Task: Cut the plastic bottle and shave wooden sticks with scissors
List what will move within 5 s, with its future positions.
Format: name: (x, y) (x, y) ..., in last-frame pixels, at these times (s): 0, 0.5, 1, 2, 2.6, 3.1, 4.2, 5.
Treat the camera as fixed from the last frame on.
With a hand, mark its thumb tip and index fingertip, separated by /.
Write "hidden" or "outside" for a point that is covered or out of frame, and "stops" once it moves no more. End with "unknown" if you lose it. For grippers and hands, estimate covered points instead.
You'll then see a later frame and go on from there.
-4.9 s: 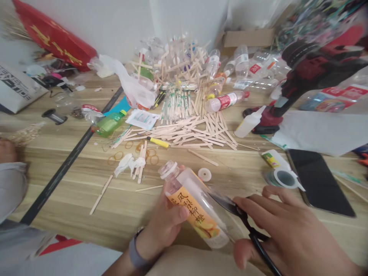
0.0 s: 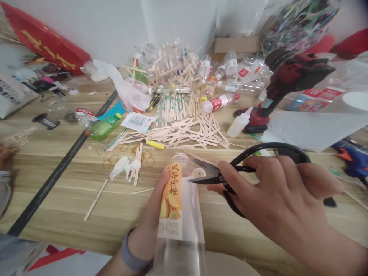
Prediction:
clear plastic bottle with orange label: (180, 215) (186, 213) (193, 212) (176, 203) (166, 199) (151, 199) (136, 199) (164, 176)
black-handled scissors: (227, 176) (232, 189) (229, 177) (219, 161) (219, 161) (223, 166) (224, 165) (245, 173)
right hand: (227, 180)/(220, 166) (218, 210)/(218, 191) (221, 182)/(222, 168) (189, 210)/(181, 182) (203, 190)/(197, 189) (222, 179)/(219, 176) (199, 179)/(194, 177) (233, 174)/(231, 159)

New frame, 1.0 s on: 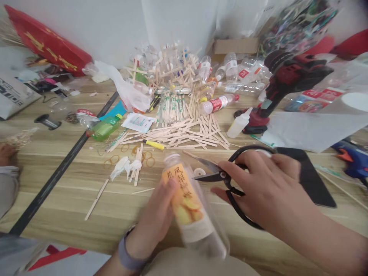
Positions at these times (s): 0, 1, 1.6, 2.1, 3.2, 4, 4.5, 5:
clear plastic bottle with orange label: (193, 211) (176, 202) (165, 198) (151, 199) (137, 199) (164, 176) (166, 166) (167, 166)
black-handled scissors: (228, 177) (218, 161) (218, 161) (223, 166) (223, 165) (244, 173) (243, 179) (217, 206)
left hand: (166, 180)/(165, 163) (165, 176)/(181, 173) (155, 170)/(169, 171) (141, 175)/(155, 172) (121, 177)/(138, 171) (148, 163)/(158, 154) (146, 155)/(158, 146) (151, 151)/(165, 147)
right hand: (220, 181)/(221, 168) (188, 210)/(181, 181) (203, 190)/(196, 189) (222, 179)/(219, 176) (199, 179)/(194, 177) (233, 174)/(231, 159) (234, 177)/(224, 161) (203, 198)/(193, 190)

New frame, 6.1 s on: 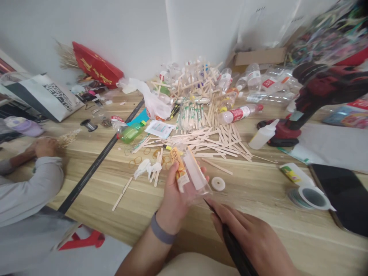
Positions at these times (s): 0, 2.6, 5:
clear plastic bottle with orange label: (189, 172) (190, 163) (187, 162)
black-handled scissors: (225, 228) (228, 190) (208, 191)
left hand: (177, 159)/(192, 161) (192, 155)/(195, 153) (188, 154)/(195, 159)
right hand: (222, 218)/(205, 201) (219, 186)/(216, 194) (212, 185)/(207, 187)

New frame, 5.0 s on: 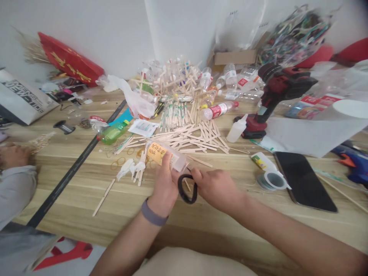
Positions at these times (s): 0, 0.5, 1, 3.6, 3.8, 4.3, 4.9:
black-handled scissors: (189, 184) (191, 180) (194, 173) (203, 195) (191, 188) (197, 185) (203, 182)
right hand: (192, 178)/(188, 180) (190, 175)/(188, 181) (189, 175)/(187, 184) (188, 169)/(184, 188) (188, 176)/(194, 186) (189, 180)/(194, 188) (190, 179)/(190, 190)

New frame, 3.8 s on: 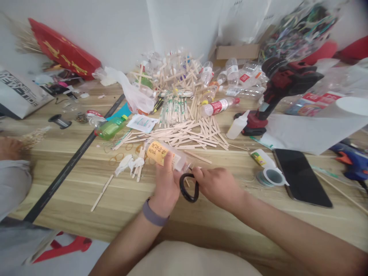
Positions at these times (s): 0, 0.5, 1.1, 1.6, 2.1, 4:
black-handled scissors: (190, 184) (197, 181) (203, 178) (191, 188) (202, 187) (188, 186)
left hand: (170, 149)/(171, 150) (170, 150)/(172, 150) (169, 149)/(177, 154) (174, 150)/(171, 151) (163, 153)/(173, 152) (175, 149)/(167, 149)
right hand: (187, 172)/(193, 182) (188, 176)/(193, 184) (189, 175)/(189, 186) (201, 172)/(197, 178) (185, 170)/(185, 190) (201, 171)/(197, 179)

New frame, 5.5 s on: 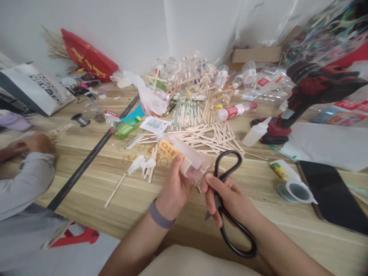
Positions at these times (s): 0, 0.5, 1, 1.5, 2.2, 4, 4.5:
clear plastic bottle with orange label: (184, 159) (181, 160) (182, 150) (180, 156) (178, 153) (185, 156) (182, 152)
black-handled scissors: (219, 199) (211, 189) (219, 198) (213, 192) (218, 188) (223, 199) (213, 206)
left hand: (182, 149)/(194, 154) (187, 153)/(186, 151) (185, 154)/(184, 146) (190, 154)/(186, 149) (186, 153)/(187, 149) (178, 150)/(199, 156) (185, 149)/(192, 152)
right hand: (204, 172)/(201, 191) (214, 178)/(214, 181) (205, 173)/(201, 190) (208, 178)/(213, 184) (205, 165)/(205, 182) (208, 165)/(202, 181) (197, 176)/(194, 196)

